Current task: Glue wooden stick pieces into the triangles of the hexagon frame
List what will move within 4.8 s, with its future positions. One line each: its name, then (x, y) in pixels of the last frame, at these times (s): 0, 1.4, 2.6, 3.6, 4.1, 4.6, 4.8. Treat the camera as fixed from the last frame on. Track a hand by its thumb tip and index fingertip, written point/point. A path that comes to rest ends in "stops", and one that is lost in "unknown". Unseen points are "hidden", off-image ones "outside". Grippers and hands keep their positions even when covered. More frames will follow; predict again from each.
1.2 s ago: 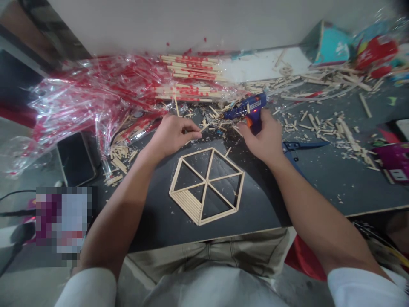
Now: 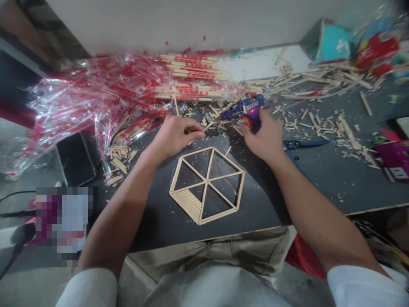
blue hot glue gun: (247, 108) (240, 115) stops
short wooden stick piece: (207, 128) (217, 138) hidden hidden hidden (209, 148) (209, 149)
left hand: (204, 135)/(202, 134) (193, 146)/(193, 147) (199, 149)/(200, 150) (196, 152)/(197, 154) (201, 153)/(200, 150) (205, 154)/(202, 151) (205, 154)/(203, 151)
right hand: (239, 126)/(247, 120) (219, 143)/(218, 143) (201, 156)/(195, 158) (198, 155)/(194, 156) (217, 143)/(212, 143) (217, 146)/(214, 146) (216, 146)/(213, 147)

